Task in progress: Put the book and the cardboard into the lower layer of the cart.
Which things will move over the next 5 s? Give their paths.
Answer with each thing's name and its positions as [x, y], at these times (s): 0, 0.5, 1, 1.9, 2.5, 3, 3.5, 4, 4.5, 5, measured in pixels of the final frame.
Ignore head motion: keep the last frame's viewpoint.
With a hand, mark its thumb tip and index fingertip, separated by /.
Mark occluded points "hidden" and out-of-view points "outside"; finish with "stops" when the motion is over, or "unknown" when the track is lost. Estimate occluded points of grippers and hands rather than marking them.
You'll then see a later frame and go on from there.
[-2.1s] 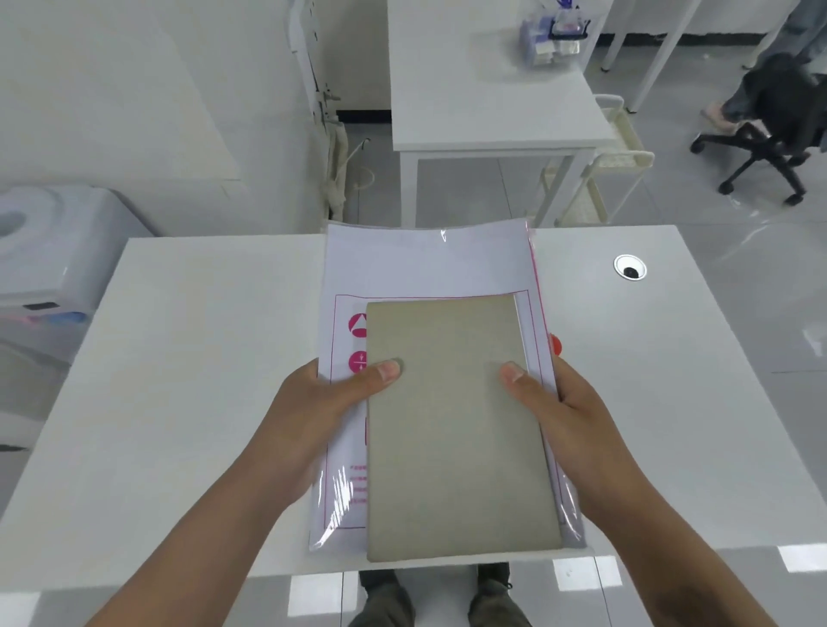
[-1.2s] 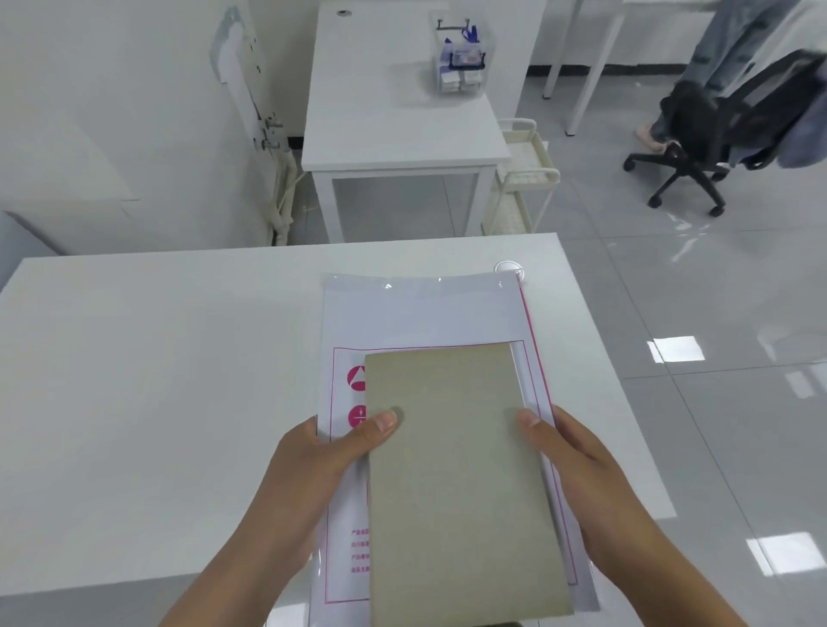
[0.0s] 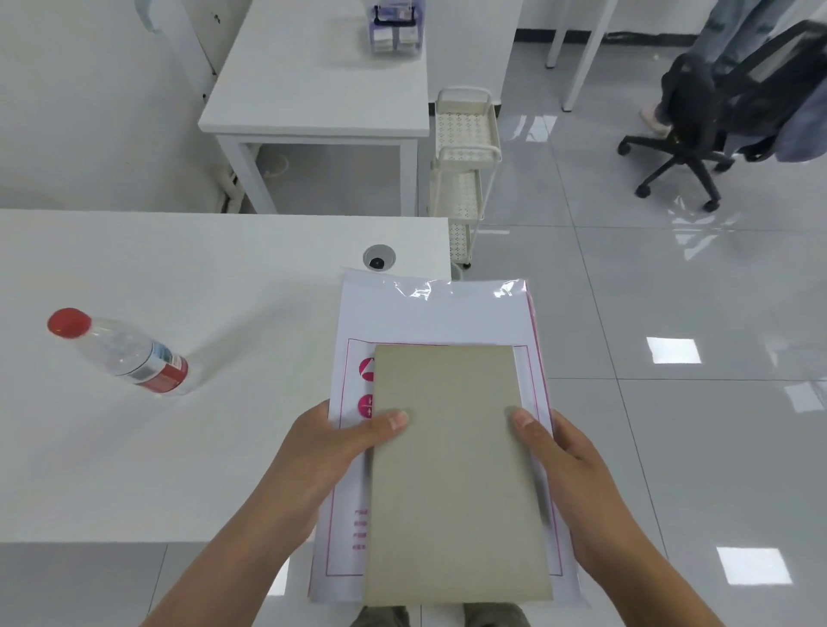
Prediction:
tan book stacked with plastic-wrapped cardboard: [445, 443] [678, 411] outside outside [794, 114] [721, 58] [686, 24] outside outside [571, 23]
left hand: [410, 417]/[399, 407] [633, 399]/[615, 393] [772, 393]/[746, 387] outside [775, 106]/[756, 111] [713, 49]/[690, 71] [679, 14]/[653, 39] outside/[603, 11] outside/[564, 3] [565, 34]/[554, 40]
right hand: [520, 411]/[498, 413] [719, 380]/[697, 389] outside outside [814, 121]/[796, 126] [742, 69]/[732, 74] [704, 31]/[695, 38] outside outside [561, 17]/[560, 27]

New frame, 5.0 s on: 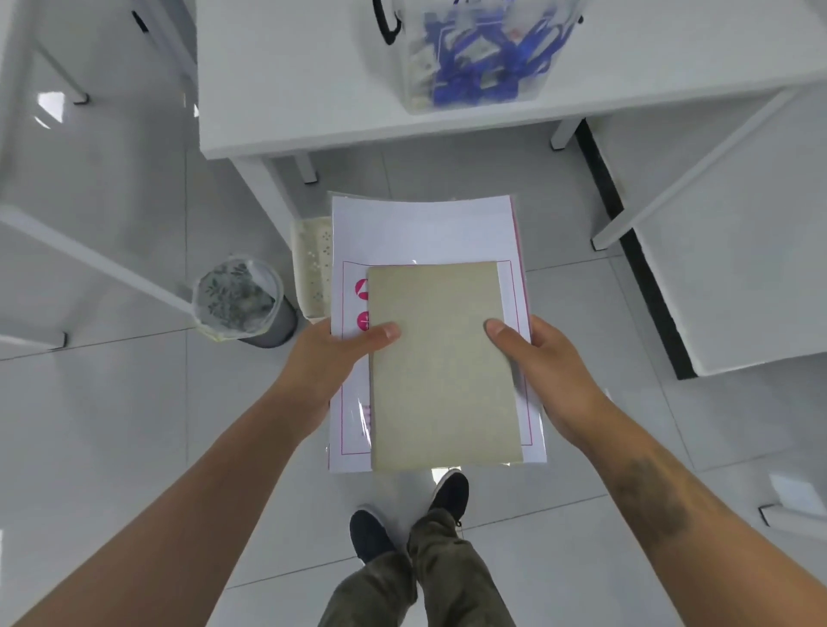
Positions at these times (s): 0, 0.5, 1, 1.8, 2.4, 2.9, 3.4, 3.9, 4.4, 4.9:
tan book stacked with plastic-wrapped cardboard: [434, 339] [398, 398] [406, 414] [395, 366] [385, 340] [382, 318] [373, 315] [387, 338] stops
left hand: [401, 329]/[394, 311] [374, 393]/[367, 384] [386, 412]/[381, 400] [373, 360]/[374, 355] [372, 347]/[375, 351] [390, 335]/[395, 341] [392, 339]/[397, 339] [387, 364]/[370, 344] [393, 387]/[366, 357] [386, 377]/[354, 337]
right hand: [491, 321]/[485, 332] [437, 380]/[442, 391] [434, 399]/[436, 398] [412, 340]/[413, 342] [390, 306]/[386, 297] [378, 286]/[380, 277] [378, 296]/[368, 278] [405, 349]/[409, 324] [417, 376]/[429, 342] [414, 365]/[431, 319]

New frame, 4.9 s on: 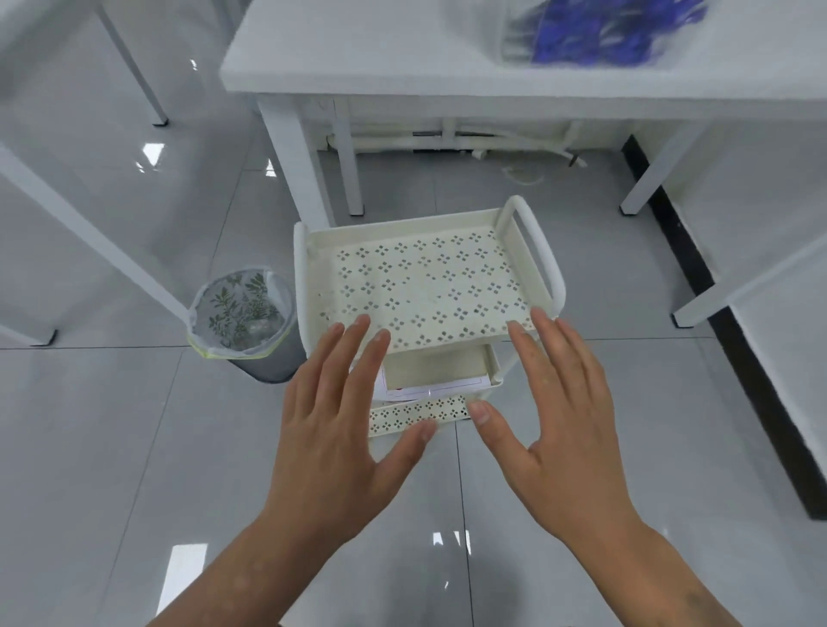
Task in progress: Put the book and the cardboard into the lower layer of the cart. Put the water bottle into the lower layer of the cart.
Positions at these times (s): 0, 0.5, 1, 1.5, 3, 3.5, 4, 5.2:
left hand: [424, 414]/[377, 333] outside unknown

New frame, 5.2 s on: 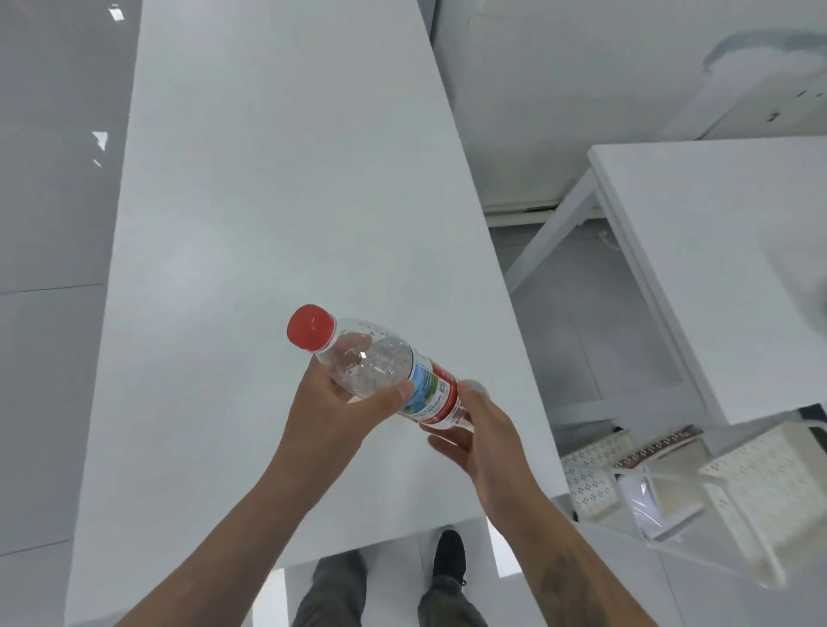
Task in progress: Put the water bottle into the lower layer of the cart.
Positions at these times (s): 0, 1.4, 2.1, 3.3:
clear water bottle with red cap: [385, 370] outside outside [751, 490]
left hand: [412, 388]/[383, 344] outside outside [817, 519]/[779, 473]
right hand: [459, 387]/[441, 388] outside outside [765, 518]/[751, 478]

